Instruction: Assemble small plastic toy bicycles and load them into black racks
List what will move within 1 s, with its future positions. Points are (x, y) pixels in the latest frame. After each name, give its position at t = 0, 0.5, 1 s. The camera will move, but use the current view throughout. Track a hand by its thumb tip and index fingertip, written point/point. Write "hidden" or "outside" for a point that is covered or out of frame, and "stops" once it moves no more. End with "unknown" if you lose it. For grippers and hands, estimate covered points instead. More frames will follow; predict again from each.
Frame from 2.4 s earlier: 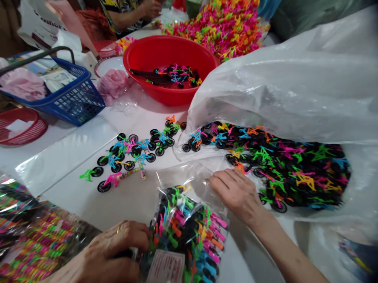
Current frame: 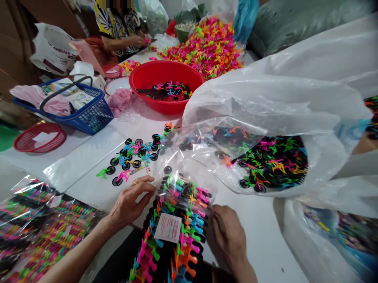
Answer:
clear bag of racked toy bicycles: (174, 226) (173, 238) (170, 244)
left hand: (150, 192)/(156, 190) (167, 188)/(170, 192) (162, 195)/(161, 194)
right hand: (213, 216)/(209, 210) (206, 200)/(204, 191) (199, 219)/(196, 216)

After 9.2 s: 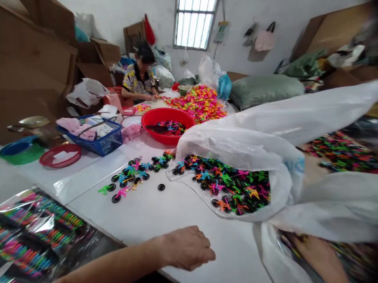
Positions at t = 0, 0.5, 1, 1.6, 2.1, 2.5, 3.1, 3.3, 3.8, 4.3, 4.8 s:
bunch of small candy sticks: hidden (221, 227) (169, 203) (165, 200) (159, 203) (158, 209) (159, 213) (160, 213) (156, 203) (151, 215) (162, 216)
pink toy bicycle: hidden hidden hidden (210, 193) (194, 211) (196, 214) (180, 211) (192, 211) (188, 210) (170, 220) (198, 234)
left hand: (201, 261)/(205, 259) (206, 206)/(209, 206) (173, 193)/(176, 195) (173, 194)/(174, 195) (166, 201)/(166, 201) (165, 210)/(167, 208) (168, 214)/(168, 217) (166, 205)/(170, 208) (163, 205)/(167, 201) (160, 220)/(162, 217) (166, 222)/(167, 220)

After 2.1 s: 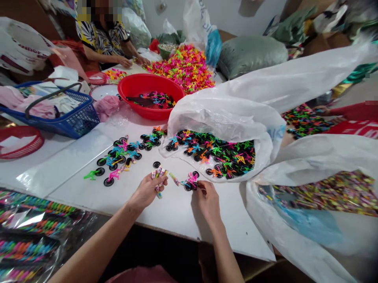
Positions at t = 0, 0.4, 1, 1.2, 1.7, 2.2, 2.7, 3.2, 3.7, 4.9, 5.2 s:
bunch of small candy sticks: (159, 179) (160, 185) (163, 189) (164, 188) (157, 181) (154, 192) (164, 190) (145, 186) (133, 187) (115, 180) (118, 163)
pink toy bicycle: (192, 181) (194, 182) (181, 183) (192, 181) (189, 181) (172, 192) (198, 199) (241, 210) stops
blue toy bicycle piece with one wheel: (184, 183) (184, 184) (184, 184) (184, 184) (184, 184) (184, 184) (184, 184) (185, 182) hidden (146, 134) (146, 134)
left hand: (167, 177)/(167, 176) (168, 185)/(169, 183) (173, 188)/(172, 191) (169, 181)/(172, 183) (166, 182)/(168, 177) (164, 195)/(164, 191) (170, 195)/(169, 192) (154, 184)/(154, 183) (142, 185)/(141, 179) (123, 177)/(127, 175) (133, 162)/(133, 161)
right hand: (201, 187)/(197, 181) (201, 181)/(194, 179) (174, 188)/(178, 189) (186, 182)/(190, 184) (183, 183)/(183, 184) (172, 187)/(171, 193) (202, 197)/(200, 202) (186, 185)/(184, 183) (165, 167)/(166, 160) (139, 152)/(139, 155) (142, 150)/(141, 149)

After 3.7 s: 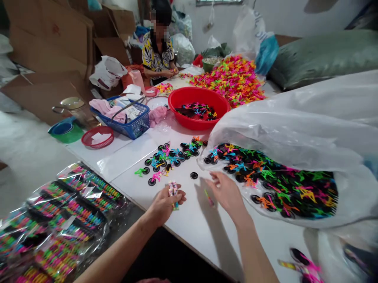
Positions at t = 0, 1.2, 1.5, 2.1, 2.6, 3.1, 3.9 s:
bunch of small candy sticks: (174, 193) (159, 183) (164, 168) (203, 190) (208, 186) (204, 192) (197, 202)
orange toy bicycle: hidden hidden hidden (231, 169) (222, 190) (237, 188) (219, 215)
left hand: (183, 195)/(180, 187) (167, 182)/(168, 180) (177, 170)/(175, 168) (210, 191)/(210, 192) (223, 187)/(216, 188) unknown
right hand: (205, 181)/(205, 174) (178, 160)/(177, 163) (184, 159)/(183, 158) (238, 172)/(232, 169) (231, 189)/(223, 187) (234, 186)/(231, 188) (223, 208)/(223, 215)

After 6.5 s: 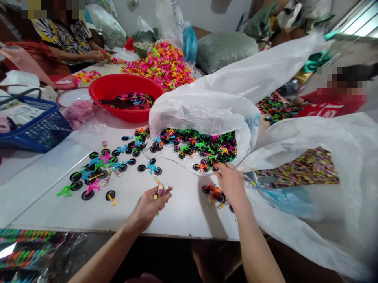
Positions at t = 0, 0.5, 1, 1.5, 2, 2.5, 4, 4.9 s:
bunch of small candy sticks: (160, 189) (158, 182) (157, 188) (155, 195) (158, 200) (158, 192) (146, 179) hidden
orange toy bicycle: (201, 167) (172, 176) (170, 187) (172, 197) (172, 201) (195, 185) stops
green toy bicycle: hidden (207, 166) (207, 166) (207, 166) (207, 166) (208, 164) (172, 172) (169, 171)
left hand: (171, 193)/(171, 189) (170, 182)/(169, 181) unknown
right hand: (215, 172)/(212, 171) (183, 182)/(175, 175) (171, 183)/(173, 186) (170, 194)/(174, 200) (173, 195)/(177, 203) (213, 163)/(207, 161) (176, 175)/(173, 167) (196, 176)/(192, 167)

